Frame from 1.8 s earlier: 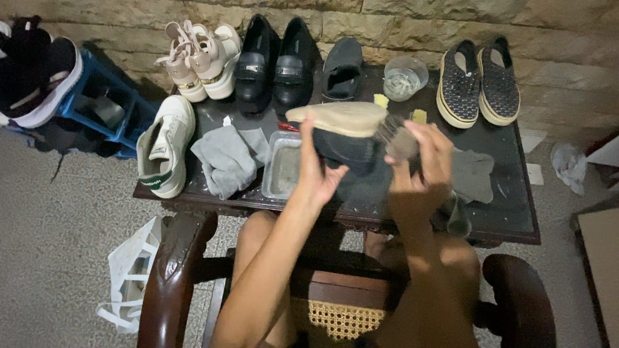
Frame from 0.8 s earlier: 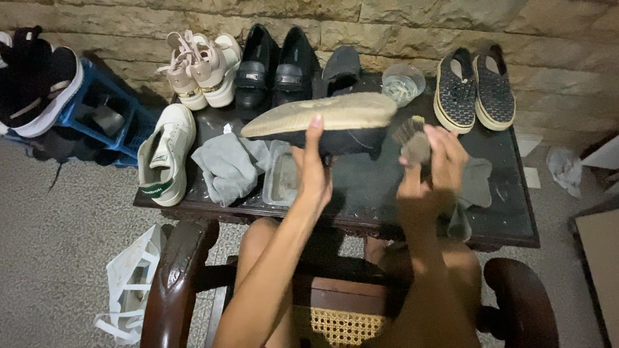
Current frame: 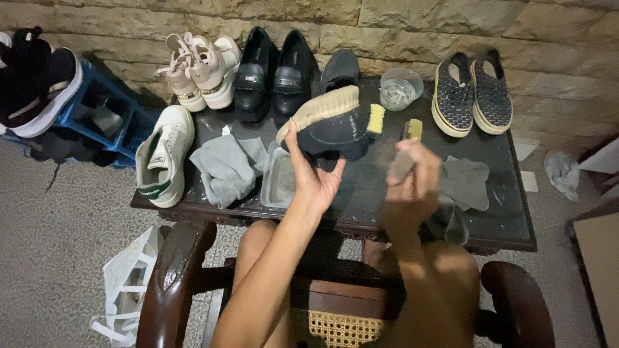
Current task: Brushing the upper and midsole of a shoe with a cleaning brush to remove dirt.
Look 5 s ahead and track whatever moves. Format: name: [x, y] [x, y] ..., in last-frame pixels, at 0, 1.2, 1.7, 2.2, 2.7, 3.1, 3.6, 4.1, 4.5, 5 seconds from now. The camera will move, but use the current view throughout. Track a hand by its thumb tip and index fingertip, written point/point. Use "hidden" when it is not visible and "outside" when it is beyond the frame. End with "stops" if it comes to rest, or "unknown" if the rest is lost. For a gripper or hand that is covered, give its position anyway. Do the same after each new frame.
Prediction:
black slip-on sneaker with cream sole: [327, 122] [328, 136] [327, 133] [329, 134] [335, 129] [329, 124] [342, 125] [352, 158] [336, 152] [341, 163]
wooden shoe brush with dark bristles: [398, 164] [417, 149] [383, 162] [357, 172] [395, 158] [392, 163] [329, 190] [395, 173] [393, 181] [397, 168]
left hand: [287, 118]/[320, 127] [330, 137]/[309, 138] [346, 138]/[305, 131] [348, 128]/[312, 126] [320, 122]/[327, 126] [297, 115]/[317, 124] [312, 121]/[339, 123] [331, 131]/[370, 131] [306, 143]/[362, 134] [316, 140]/[357, 136]
right hand: [368, 177]/[388, 148] [411, 156]/[437, 143] [377, 161]/[389, 153] [349, 173]/[360, 160] [386, 167]/[410, 143] [386, 176]/[397, 148] [326, 201]/[331, 185] [389, 195]/[411, 160] [384, 202]/[406, 169] [397, 188]/[411, 155]

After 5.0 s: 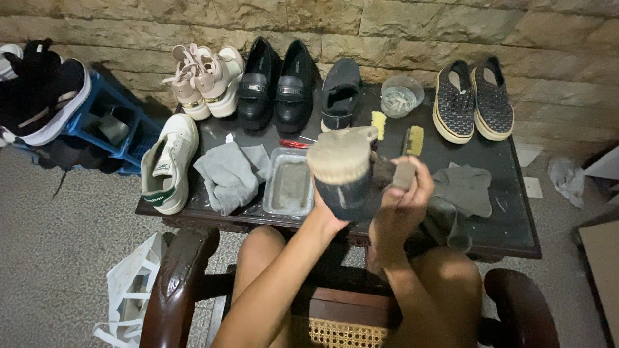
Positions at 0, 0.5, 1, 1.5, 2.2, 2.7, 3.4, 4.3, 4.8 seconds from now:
black slip-on sneaker with cream sole: [342, 169] [342, 147] [326, 137] [325, 138] [374, 105] [349, 117] [381, 141] [352, 155] [348, 146]
wooden shoe brush with dark bristles: [397, 174] [379, 182] [372, 167] [410, 169] [425, 176] [406, 182] [407, 175] [404, 154] [349, 170]
left hand: [317, 146]/[358, 143] [315, 135]/[335, 133] [341, 142]/[305, 131] [335, 137]/[288, 124] [290, 141]/[355, 154] [295, 134]/[333, 128] [383, 172]/[390, 152] [370, 183]/[360, 188] [373, 177]/[369, 177]
right hand: [397, 194]/[411, 161] [374, 200]/[396, 169] [358, 174]/[376, 154] [387, 165]/[379, 161] [408, 166]/[405, 170] [380, 179]/[374, 178] [432, 147]/[414, 145] [402, 155]/[413, 139] [347, 171]/[346, 159]

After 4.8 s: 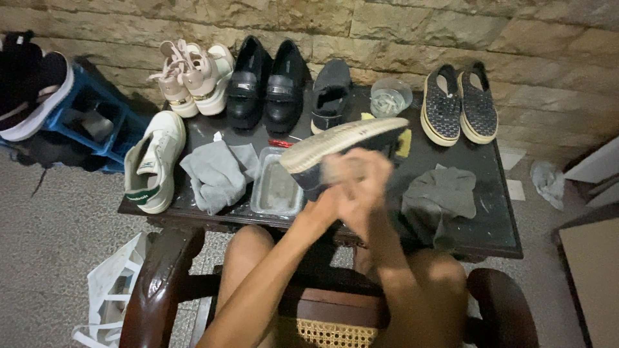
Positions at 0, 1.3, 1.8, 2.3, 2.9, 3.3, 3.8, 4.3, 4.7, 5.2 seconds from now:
black slip-on sneaker with cream sole: [339, 147] [341, 150] [338, 160] [346, 162] [359, 160] [377, 131] [357, 147] [361, 156] [351, 157] [353, 129]
wooden shoe brush with dark bristles: [339, 170] [433, 152] [418, 145] [409, 150] [438, 155] [352, 168] [380, 143] [424, 129] [369, 145] [359, 160]
left hand: [363, 178]/[359, 178] [341, 181]/[343, 166] [345, 198]/[332, 208] [354, 197]/[344, 208] [372, 182]/[374, 171] [314, 152]/[349, 144] [333, 153]/[357, 145] [343, 157]/[362, 146] [327, 146]/[353, 133] [286, 130]/[346, 141]
right hand: [337, 171]/[336, 159] [422, 147]/[444, 135] [403, 141]/[426, 132] [397, 145]/[423, 137] [425, 146]/[448, 136] [334, 178]/[339, 153] [369, 151]/[379, 128] [408, 129]/[434, 107] [358, 152]/[366, 125] [365, 177]/[371, 138]

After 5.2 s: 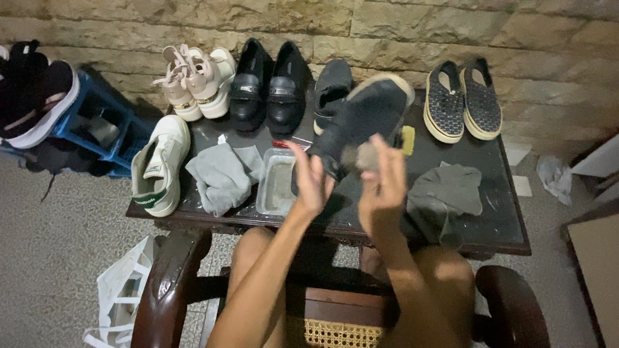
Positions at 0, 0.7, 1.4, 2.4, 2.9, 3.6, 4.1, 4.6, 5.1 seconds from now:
black slip-on sneaker with cream sole: [356, 128] [353, 117] [330, 109] [359, 132] [349, 150] [337, 164] [348, 159] [342, 153] [337, 162]
wooden shoe brush with dark bristles: [363, 158] [346, 170] [343, 169] [401, 146] [413, 129] [433, 148] [311, 195] [325, 181] [369, 153]
left hand: [289, 129]/[349, 139] [273, 158]/[328, 126] [257, 142]/[304, 120] [291, 147]/[340, 134] [340, 176]/[343, 186] [361, 190]/[345, 207] [359, 191]/[349, 200] [358, 189]/[346, 195] [353, 195]/[345, 198]
right hand: [369, 175]/[374, 136] [341, 182]/[346, 153] [333, 181]/[341, 154] [388, 148]/[419, 126] [399, 130]/[424, 106] [416, 144]/[447, 125] [309, 208]/[290, 191] [318, 193]/[313, 184] [354, 161]/[363, 141]

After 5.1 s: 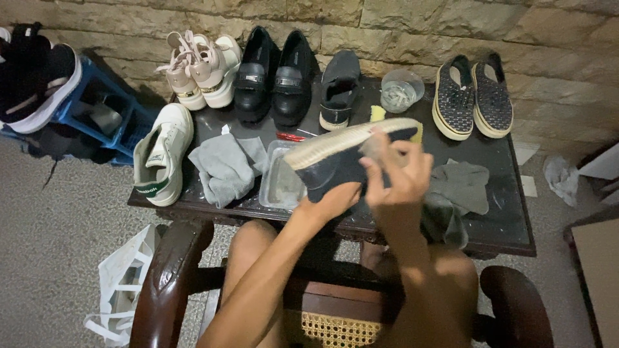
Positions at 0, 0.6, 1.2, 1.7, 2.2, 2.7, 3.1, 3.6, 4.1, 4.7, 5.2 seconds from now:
black slip-on sneaker with cream sole: [343, 158] [342, 156] [345, 149] [378, 132] [373, 120] [334, 110] [364, 112] [338, 113] [343, 166] [350, 162] [369, 129]
wooden shoe brush with dark bristles: [379, 150] [397, 155] [406, 156] [360, 171] [362, 163] [382, 162] [371, 143] [353, 163] [368, 162] [406, 164] [355, 195]
left hand: [358, 192]/[350, 195] [368, 182]/[360, 184] [363, 176]/[353, 193] [305, 157]/[347, 177] [285, 149]/[349, 129] [256, 138]/[307, 114] [282, 144]/[338, 121] [257, 144]/[313, 119] [387, 229]/[366, 214] [378, 183]/[375, 161] [283, 156]/[335, 135]
right hand: [363, 157]/[374, 137] [382, 162]/[395, 135] [402, 155]/[422, 120] [347, 173]/[349, 158] [349, 170]/[351, 152] [368, 169]/[370, 149] [354, 151]/[357, 132] [343, 171]/[348, 150] [357, 169]/[346, 153] [406, 165]/[419, 133] [353, 189]/[344, 157]

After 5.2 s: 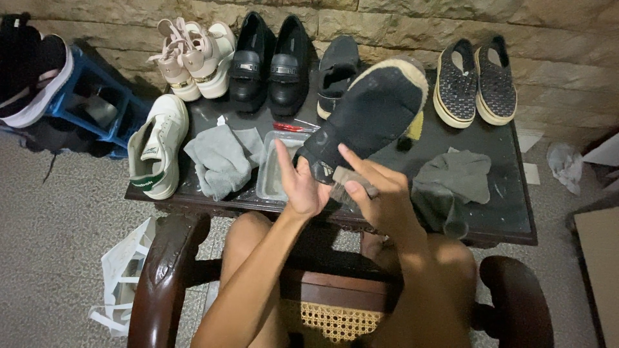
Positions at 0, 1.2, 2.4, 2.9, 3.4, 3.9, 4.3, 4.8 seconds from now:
black slip-on sneaker with cream sole: [366, 118] [338, 111] [301, 163] [298, 186] [291, 171] [294, 211] [298, 203] [299, 202]
wooden shoe brush with dark bristles: [351, 187] [354, 191] [379, 156] [380, 189] [349, 198] [356, 191] [380, 178] [371, 184]
left hand: [278, 147]/[330, 125] [266, 131]/[313, 116] [295, 146]/[311, 134] [312, 145]/[324, 144] [336, 138]/[340, 147] [341, 147]/[333, 165] [324, 138]/[310, 154] [328, 135]/[314, 152]
right hand: [349, 181]/[339, 147] [369, 183]/[348, 168] [388, 141]/[395, 121] [371, 205]/[399, 168] [344, 215]/[371, 197] [342, 197]/[331, 176] [369, 184]/[366, 165] [364, 195]/[357, 172]

